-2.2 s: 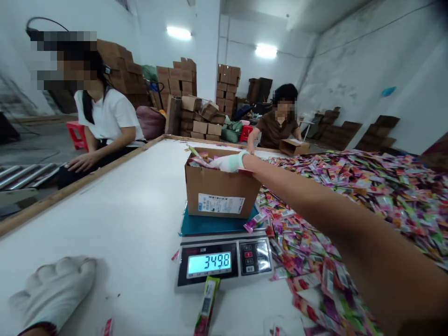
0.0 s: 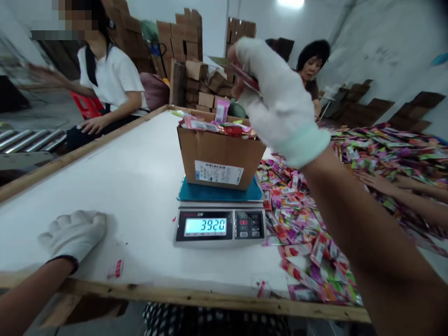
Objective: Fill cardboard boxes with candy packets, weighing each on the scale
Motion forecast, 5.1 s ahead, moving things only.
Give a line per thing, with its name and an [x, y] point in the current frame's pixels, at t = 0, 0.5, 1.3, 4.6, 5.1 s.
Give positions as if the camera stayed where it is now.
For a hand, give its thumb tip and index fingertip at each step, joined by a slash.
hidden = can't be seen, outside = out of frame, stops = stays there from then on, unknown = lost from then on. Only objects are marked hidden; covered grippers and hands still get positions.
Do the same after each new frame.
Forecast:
plain cardboard box of candy: [297, 122] [297, 122] [297, 122] hidden [233, 144]
right hand: [240, 96]/[224, 55] [283, 215]/[288, 213] [282, 139]/[280, 130] unknown

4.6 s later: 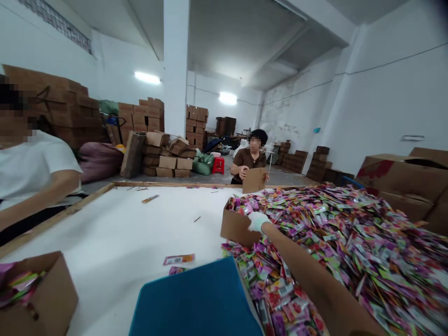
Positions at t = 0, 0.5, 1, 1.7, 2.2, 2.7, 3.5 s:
plain cardboard box of candy: hidden [220, 276] [222, 323] stops
yellow and purple candy packets: hidden hidden hidden hidden [222, 240] [285, 203] [234, 243]

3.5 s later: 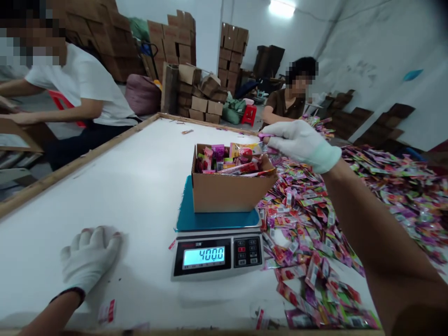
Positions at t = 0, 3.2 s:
right hand: [265, 139]/[258, 141] [250, 149]/[253, 145]

